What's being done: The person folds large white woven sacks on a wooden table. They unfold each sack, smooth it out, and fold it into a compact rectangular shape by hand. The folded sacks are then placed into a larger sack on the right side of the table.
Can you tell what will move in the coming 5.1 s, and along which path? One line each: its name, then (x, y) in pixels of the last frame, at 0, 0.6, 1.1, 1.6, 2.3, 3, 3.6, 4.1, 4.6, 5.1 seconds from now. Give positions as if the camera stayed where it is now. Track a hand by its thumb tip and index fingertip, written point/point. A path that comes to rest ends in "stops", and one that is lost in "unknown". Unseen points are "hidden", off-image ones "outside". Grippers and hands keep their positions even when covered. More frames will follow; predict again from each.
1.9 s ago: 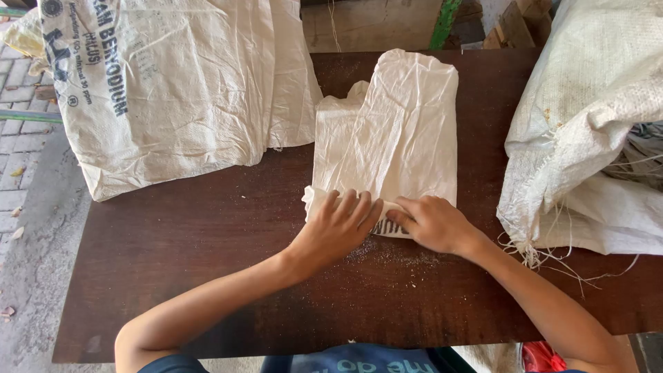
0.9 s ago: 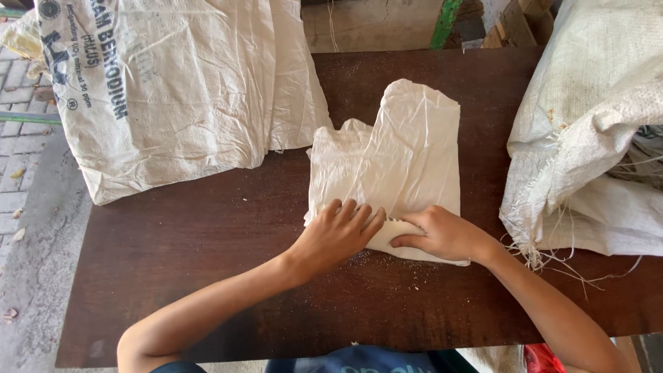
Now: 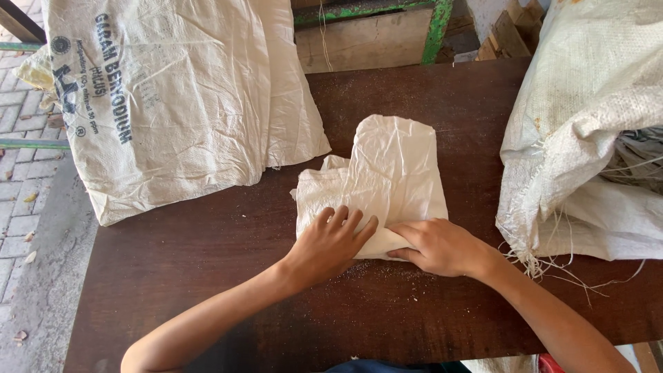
crumpled white woven sack: (377, 197) (380, 206) (379, 217) (378, 221) (373, 228) (370, 235) (368, 230) (372, 231) (363, 228) (362, 226)
left hand: (355, 262)/(372, 216) (367, 254)/(363, 210) (367, 260)/(382, 223) (370, 260)/(371, 213) (332, 242)/(362, 213) (352, 270)/(373, 209) (353, 269)/(369, 201) (348, 258)/(366, 199) (348, 244)/(359, 199) (346, 244)/(358, 202)
right hand: (390, 257)/(386, 230) (413, 228)/(392, 206) (408, 277)/(392, 231) (402, 260)/(396, 214) (399, 266)/(383, 216) (407, 270)/(390, 212) (393, 268)/(385, 196) (402, 260)/(383, 211) (378, 259)/(389, 203) (376, 254)/(385, 200)

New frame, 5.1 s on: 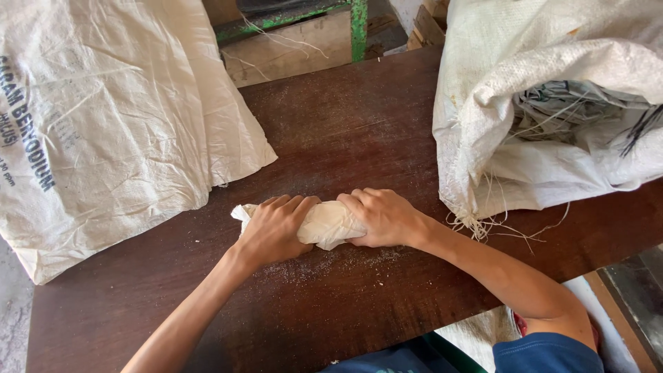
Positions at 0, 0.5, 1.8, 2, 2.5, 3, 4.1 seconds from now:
crumpled white woven sack: (324, 223) (327, 217) (575, 247) (586, 234) (576, 183) (550, 190) hidden
large open white sack with frayed rim: (547, 104) (547, 104) (547, 104) (547, 104) (514, 138) (610, 158) (569, 140)
left hand: (311, 243)/(315, 200) (306, 240)/(316, 198) (471, 204)/(463, 199) (528, 137)/(529, 128) (510, 71)/(547, 52) (502, 101)/(554, 60) (492, 123)/(522, 76)
right hand: (343, 247)/(342, 193) (352, 233)/(344, 184) (597, 326)/(592, 266) (592, 295)/(597, 248) (567, 220)/(587, 179) (557, 243)/(573, 191) (479, 70)/(495, 44)

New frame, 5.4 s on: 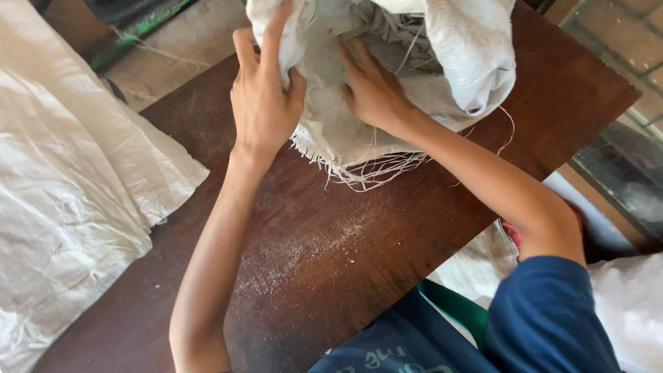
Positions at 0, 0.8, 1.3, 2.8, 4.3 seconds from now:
large open white sack with frayed rim: (394, 62) (358, 67) stops
white printed salt sack with faded stamp: (57, 192) (57, 192) outside outside (12, 266)
white woven salt sack with black lettering: (147, 161) (147, 161) (147, 161) (147, 161) (173, 156)
left hand: (286, 75)/(279, 14) (111, 224)/(80, 213) outside (141, 250)/(1, 232) outside
right hand: (346, 89)/(339, 36) (241, 179)/(221, 155) (278, 100)/(290, 70) (55, 200)/(37, 177) (129, 145)/(135, 122)

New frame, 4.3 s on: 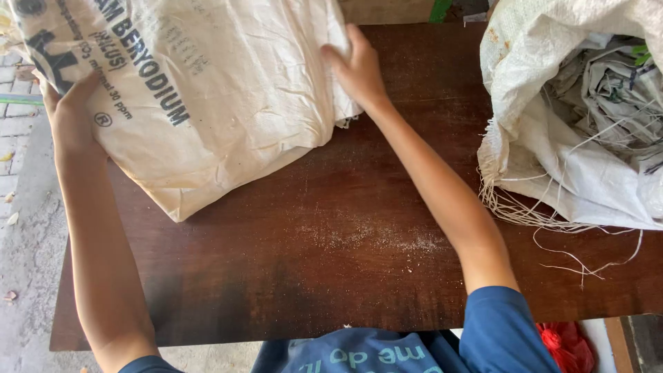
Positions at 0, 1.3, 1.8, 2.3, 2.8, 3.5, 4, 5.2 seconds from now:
white printed salt sack with faded stamp: (202, 83) (277, 126) (228, 118) (165, 109) (149, 102) (131, 92) (150, 86) (151, 84)
white woven salt sack with black lettering: (337, 78) (422, 154) (396, 154) (368, 139) (367, 132) (376, 135) stops
left hand: (97, 75)/(71, 52) (189, 113)/(167, 82) (88, 73)/(99, 77) (35, 56)/(16, 53) (258, 150)/(269, 123) (201, 45)/(197, 12) (250, 141)/(247, 100) (57, 31)/(38, 48)
right hand: (319, 45)/(329, 28) (404, 162)/(411, 129) (393, 118)/(392, 97) (467, 130)/(491, 92) (374, 223)/(365, 173) (390, 235)/(382, 184) stops

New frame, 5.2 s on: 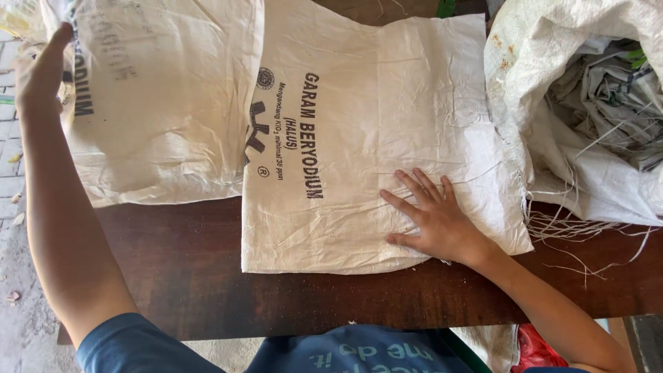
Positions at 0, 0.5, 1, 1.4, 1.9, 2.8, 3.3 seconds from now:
white printed salt sack with faded stamp: (155, 93) (155, 88) (154, 82) (153, 75) stops
white woven salt sack with black lettering: (375, 145) (375, 145) (375, 145) (375, 145) (367, 145) (366, 181) (371, 176)
right hand: (389, 243)/(383, 193) (389, 246)/(385, 196) (388, 246)/(383, 195) (386, 252)/(377, 199) (524, 166)/(466, 153) (476, 201)/(462, 187) (468, 168)/(469, 154)

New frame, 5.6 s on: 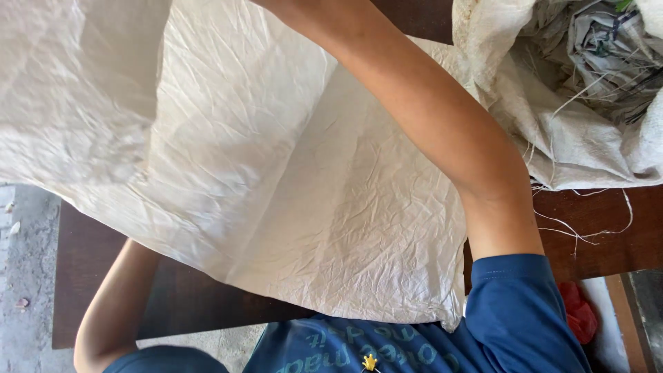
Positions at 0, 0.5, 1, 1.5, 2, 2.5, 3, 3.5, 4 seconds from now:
white woven salt sack with black lettering: (275, 171) (276, 165) (277, 159) (325, 148) (332, 150) (341, 140) (343, 140) (327, 137) (334, 116)

